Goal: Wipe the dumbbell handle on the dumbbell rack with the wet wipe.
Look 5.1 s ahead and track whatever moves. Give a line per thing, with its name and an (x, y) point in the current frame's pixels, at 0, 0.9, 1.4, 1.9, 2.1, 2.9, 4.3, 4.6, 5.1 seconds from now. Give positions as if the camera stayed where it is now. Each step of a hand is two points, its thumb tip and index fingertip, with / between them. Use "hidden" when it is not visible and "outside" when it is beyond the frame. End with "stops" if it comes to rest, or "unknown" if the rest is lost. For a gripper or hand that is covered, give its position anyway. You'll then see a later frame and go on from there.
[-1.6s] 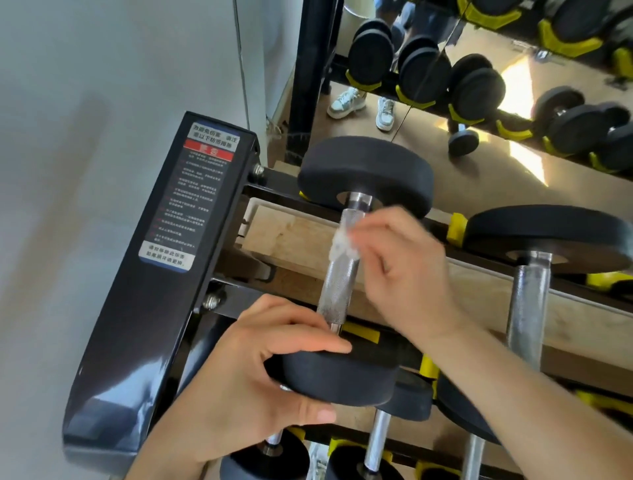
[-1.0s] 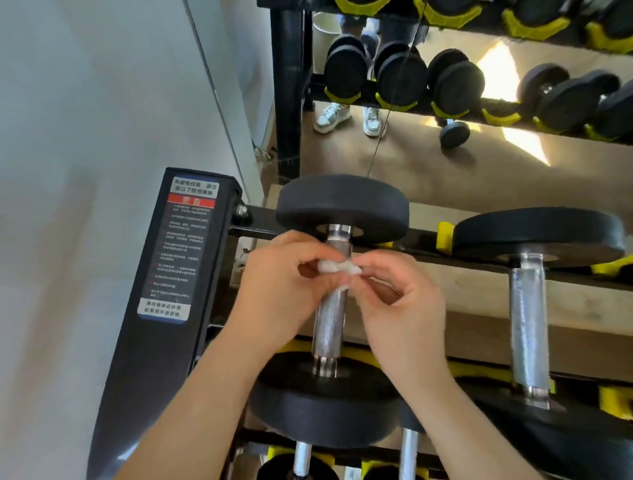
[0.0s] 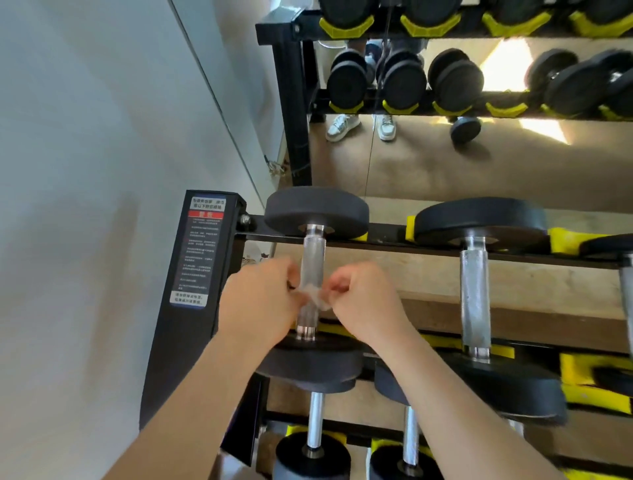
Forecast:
white wet wipe: (313, 295) (519, 379) hidden outside outside outside (478, 321) (477, 341) (467, 277)
left hand: (316, 280)/(304, 282) (382, 370)/(407, 355) unknown
right hand: (319, 287)/(316, 293) (578, 378)/(625, 347) outside outside outside outside (481, 331)/(475, 315) (494, 339)/(481, 355) (483, 280)/(476, 278)

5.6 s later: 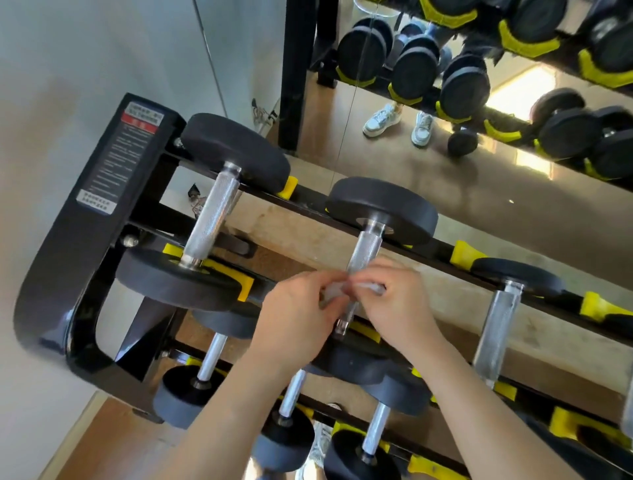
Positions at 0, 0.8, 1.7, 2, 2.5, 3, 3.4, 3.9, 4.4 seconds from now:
white wet wipe: (348, 288) (358, 231) (368, 266) (355, 311) (360, 300) (347, 322) (337, 302) (336, 298) (358, 247)
left hand: (348, 293)/(348, 270) (344, 230)/(356, 228) (346, 292)/(357, 284) (359, 364)/(360, 336) (387, 367)/(307, 295) (378, 377)/(304, 286) (379, 373)/(300, 289) (380, 377)/(298, 288) (358, 352)/(328, 288)
right hand: (350, 285)/(344, 287) (367, 239)/(367, 229) (369, 259)/(368, 250) (364, 308)/(350, 299) (360, 286)/(350, 287) (351, 309)/(341, 315) (343, 299)/(333, 306) (345, 295)/(336, 302) (373, 246)/(365, 244)

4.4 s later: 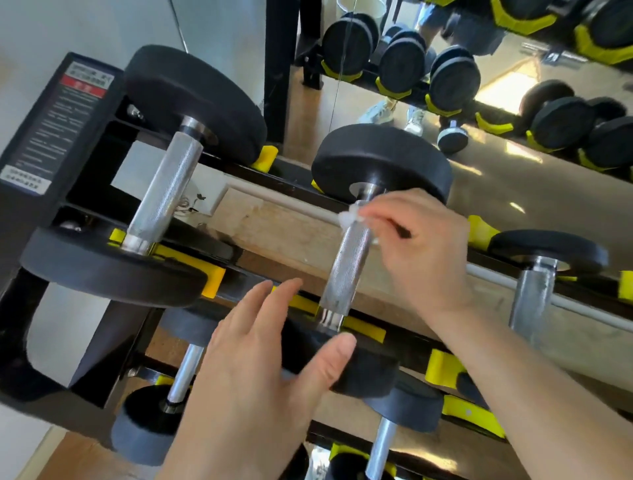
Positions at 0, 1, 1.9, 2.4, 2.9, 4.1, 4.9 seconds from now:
white wet wipe: (353, 218) (369, 201) (389, 245) (366, 283) hidden (371, 239) (343, 318)
large black dumbbell with chrome handle: (349, 259) (349, 259) (349, 259) (349, 259) (338, 247) (365, 260) (369, 260)
left hand: (361, 347)/(315, 267) (364, 200)/(366, 190) (355, 244)/(368, 247) (336, 280)/(352, 288) (370, 283)/(352, 294) (362, 234)/(375, 228) (338, 309)/(344, 312)
right hand: (372, 216)/(362, 213) (391, 226)/(386, 203) (389, 273)/(392, 240) (405, 342)/(395, 287) (317, 372)/(360, 329) (348, 408)/(366, 336) (380, 377)/(367, 335)

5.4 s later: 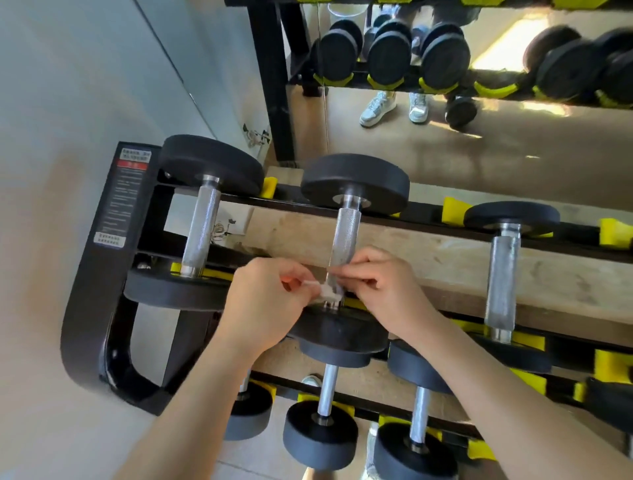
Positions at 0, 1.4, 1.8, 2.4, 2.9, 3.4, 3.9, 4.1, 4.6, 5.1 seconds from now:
white wet wipe: (327, 291) (314, 258) (290, 293) outside outside outside outside outside outside (519, 262)
left hand: (317, 283)/(316, 284) (282, 284)/(307, 272) (288, 324)/(290, 297) unknown
right hand: (339, 280)/(329, 264) (310, 256)/(318, 251) (300, 252)/(294, 274) outside unknown

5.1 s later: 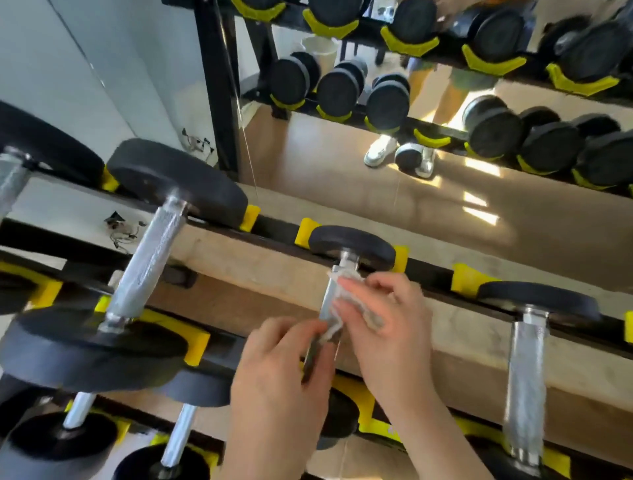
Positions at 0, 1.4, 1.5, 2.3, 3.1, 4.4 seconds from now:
white wet wipe: (346, 297) (314, 295) (300, 330) (321, 271) (320, 303) (335, 294)
small black dumbbell with chrome handle: (331, 312) (310, 320) (314, 314) (318, 329) (324, 328) (329, 322)
left hand: (338, 347)/(331, 325) (287, 423)/(296, 383) (283, 417)/(294, 380) (304, 428)/(308, 382) (309, 424)/(318, 402) (298, 443)/(303, 430)
right hand: (335, 295)/(338, 278) (322, 305)/(315, 300) (309, 344)/(298, 341) (334, 284)/(333, 282) (326, 296)/(329, 309) (345, 296)/(341, 298)

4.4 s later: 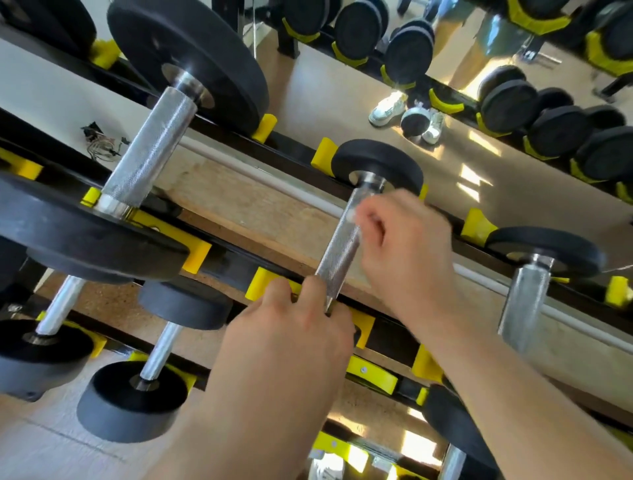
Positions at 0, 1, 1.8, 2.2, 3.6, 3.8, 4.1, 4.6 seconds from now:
white wet wipe: (354, 216) (354, 193) (351, 196) (355, 209) (356, 190) (340, 247) (369, 196) (319, 284)
small black dumbbell with chrome handle: (343, 244) (331, 236) (337, 236) (339, 233) (336, 235) (346, 235) (343, 236) (334, 232)
left hand: (302, 351)/(309, 338) (274, 321)/(302, 293) (293, 329)/(323, 296) (290, 326)/(310, 286) (285, 317)/(298, 287) (290, 333)/(327, 307) (314, 338)/(321, 349) (285, 326)/(306, 307)
right hand: (365, 218)/(360, 221) (368, 194)/(362, 200) (367, 195)/(360, 198) (365, 210)/(358, 213) (367, 196)/(360, 193) (350, 244)/(345, 239) (381, 203)/(373, 201) (331, 271)/(324, 270)

